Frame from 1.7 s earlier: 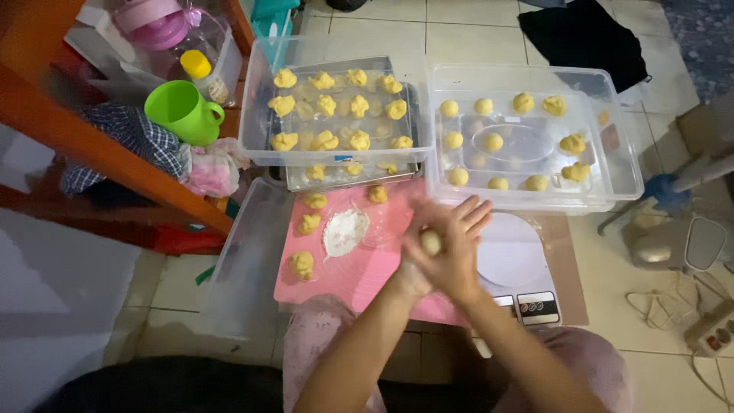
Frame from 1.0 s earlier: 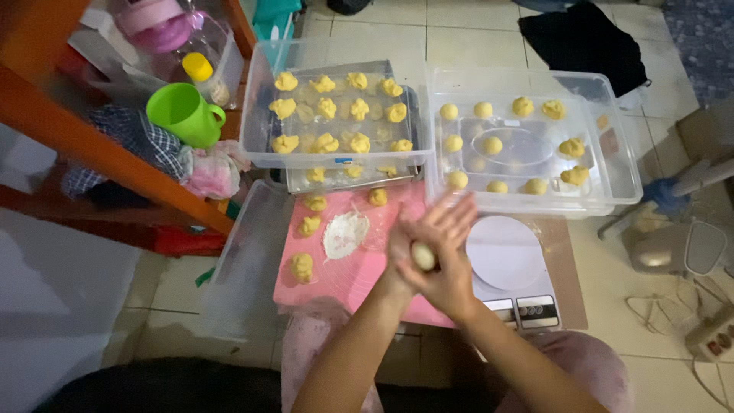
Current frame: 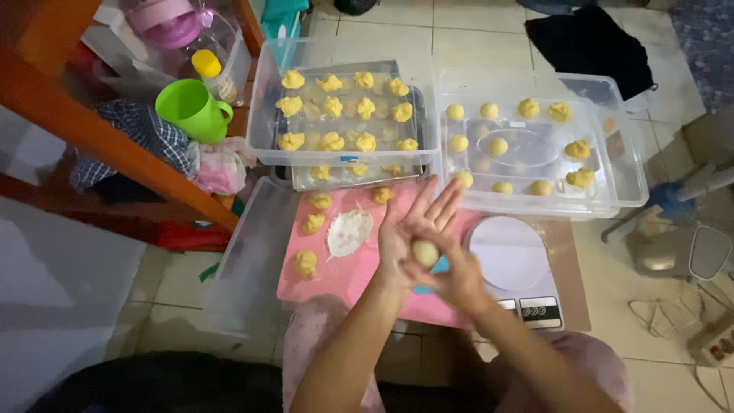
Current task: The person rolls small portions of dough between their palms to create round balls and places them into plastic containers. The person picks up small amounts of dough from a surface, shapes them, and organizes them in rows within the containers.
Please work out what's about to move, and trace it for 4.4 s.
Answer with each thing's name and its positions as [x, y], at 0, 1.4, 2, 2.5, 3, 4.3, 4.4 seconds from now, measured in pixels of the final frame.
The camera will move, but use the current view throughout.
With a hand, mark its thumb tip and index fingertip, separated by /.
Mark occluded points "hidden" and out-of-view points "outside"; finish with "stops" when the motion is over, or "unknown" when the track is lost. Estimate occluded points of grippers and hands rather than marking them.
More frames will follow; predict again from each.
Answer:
yellow dough ball: [425, 252] [450, 228] stops
left hand: [393, 193]/[446, 176] [428, 205]/[448, 207] [439, 208]/[457, 225] [446, 215]/[446, 200] [443, 209]/[460, 215] [448, 211]/[456, 198] [444, 208]/[458, 200]
right hand: [407, 251]/[421, 216] [448, 240]/[455, 206] [462, 224]/[456, 209] [456, 229]/[465, 199] [459, 225]/[454, 218] [461, 221]/[458, 207] [461, 221]/[459, 209]

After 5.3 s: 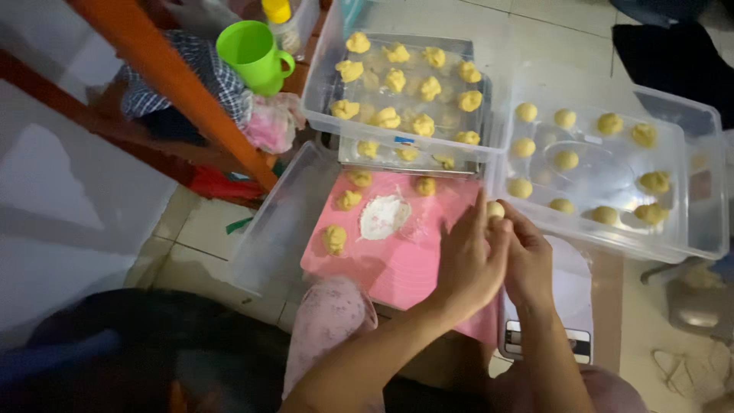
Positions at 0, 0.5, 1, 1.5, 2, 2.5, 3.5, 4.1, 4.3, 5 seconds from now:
yellow dough ball: [494, 212] [465, 208] [439, 204] [636, 167] [637, 176] stops
yellow dough ball: [610, 124] [610, 124] [610, 124] [610, 124] [615, 121] [631, 132] hidden hidden hidden hidden
left hand: [510, 226]/[482, 190] [527, 238]/[508, 201] [544, 247]/[547, 226] [540, 236]/[550, 222] [534, 240]/[544, 231] [523, 226]/[528, 213] [497, 222]/[532, 229] [490, 212]/[539, 220] [480, 204]/[536, 212] [483, 213]/[550, 225]
right hand: [503, 221]/[508, 205] [446, 206]/[446, 191] [500, 202]/[497, 185] [630, 167]/[635, 155] [623, 123]/[615, 112] [650, 141]/[645, 121] [497, 243]/[497, 232] [483, 249]/[485, 237] [461, 260]/[461, 244] [468, 265]/[476, 252]

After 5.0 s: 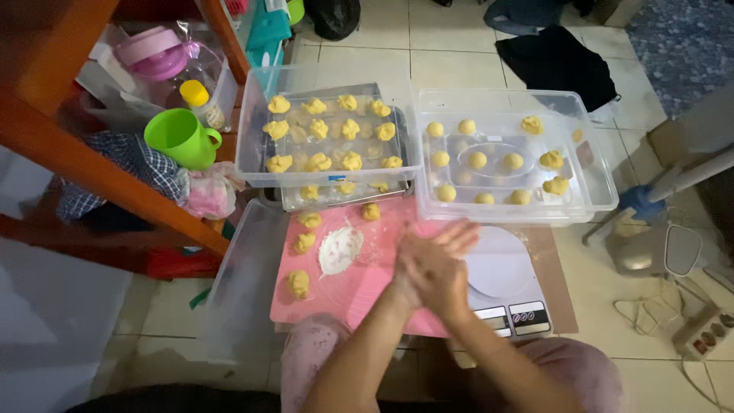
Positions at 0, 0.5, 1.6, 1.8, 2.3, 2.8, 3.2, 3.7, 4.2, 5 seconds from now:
yellow dough ball: hidden hidden [442, 245] [430, 257] [422, 271] [431, 249] [422, 267] [419, 259] [434, 246] [430, 251]
left hand: [396, 221]/[455, 216] [407, 215]/[454, 219] [404, 215]/[442, 214] [400, 217]/[444, 206] [398, 219]/[442, 207] [407, 213]/[454, 210] [402, 209]/[443, 211] [389, 215]/[433, 203] [395, 220]/[441, 210] [393, 215]/[444, 199]
right hand: [403, 269]/[405, 255] [410, 257]/[415, 245] [410, 241]/[432, 221] [413, 252]/[432, 223] [404, 269]/[419, 234] [404, 257]/[422, 220] [407, 266]/[425, 227] [397, 261]/[408, 231] [398, 254]/[416, 218] [408, 257]/[417, 227]

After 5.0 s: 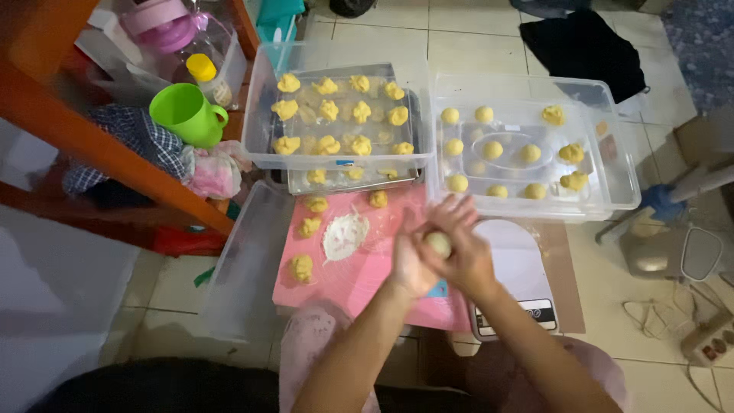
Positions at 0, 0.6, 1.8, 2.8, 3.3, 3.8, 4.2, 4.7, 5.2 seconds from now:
yellow dough ball: [437, 244] [439, 240] [445, 240] [427, 258] [432, 255] [456, 242] [463, 248] [469, 242] [463, 255]
left hand: [400, 205]/[455, 191] [409, 206]/[464, 197] [415, 187]/[459, 198] [404, 202]/[448, 191] [396, 205]/[449, 189] [449, 227]/[462, 228] [455, 224]/[471, 237] [467, 235]/[465, 219] [464, 228]/[476, 239]
right hand: [414, 249]/[425, 219] [410, 259]/[419, 230] [415, 238]/[440, 209] [405, 259]/[422, 223] [431, 272]/[435, 235] [459, 257]/[466, 219] [469, 243]/[465, 234] [479, 243]/[476, 223] [479, 242]/[471, 236]

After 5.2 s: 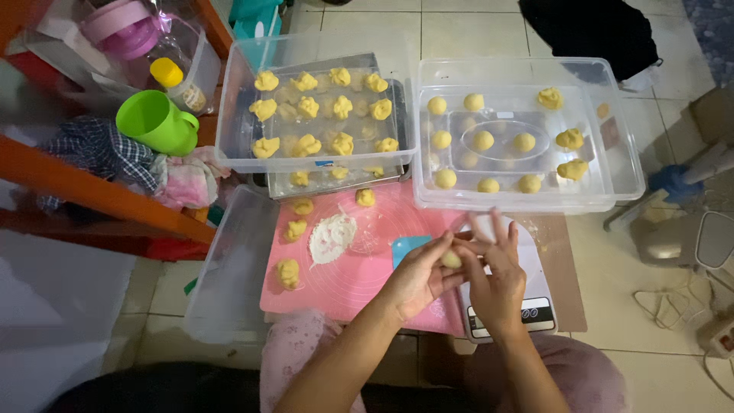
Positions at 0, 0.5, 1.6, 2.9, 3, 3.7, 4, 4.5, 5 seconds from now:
yellow dough ball: [451, 257] [452, 247] [456, 234] [359, 222] [347, 226] [354, 231] [482, 144] [512, 125] [514, 119]
left hand: [451, 228]/[466, 239] [443, 224]/[461, 217] [445, 226]/[450, 220] [438, 235]/[386, 197] [442, 241]/[395, 200] [454, 241]/[445, 212] [447, 234]/[446, 211] [447, 238]/[455, 223] [446, 241]/[455, 228]
right hand: [465, 244]/[457, 238] [463, 242]/[459, 229] [473, 242]/[476, 232] [382, 218]/[382, 202] [372, 219]/[371, 206] [368, 238]/[364, 225] [484, 152]/[482, 139] [516, 112]/[518, 112] [555, 92]/[550, 89]

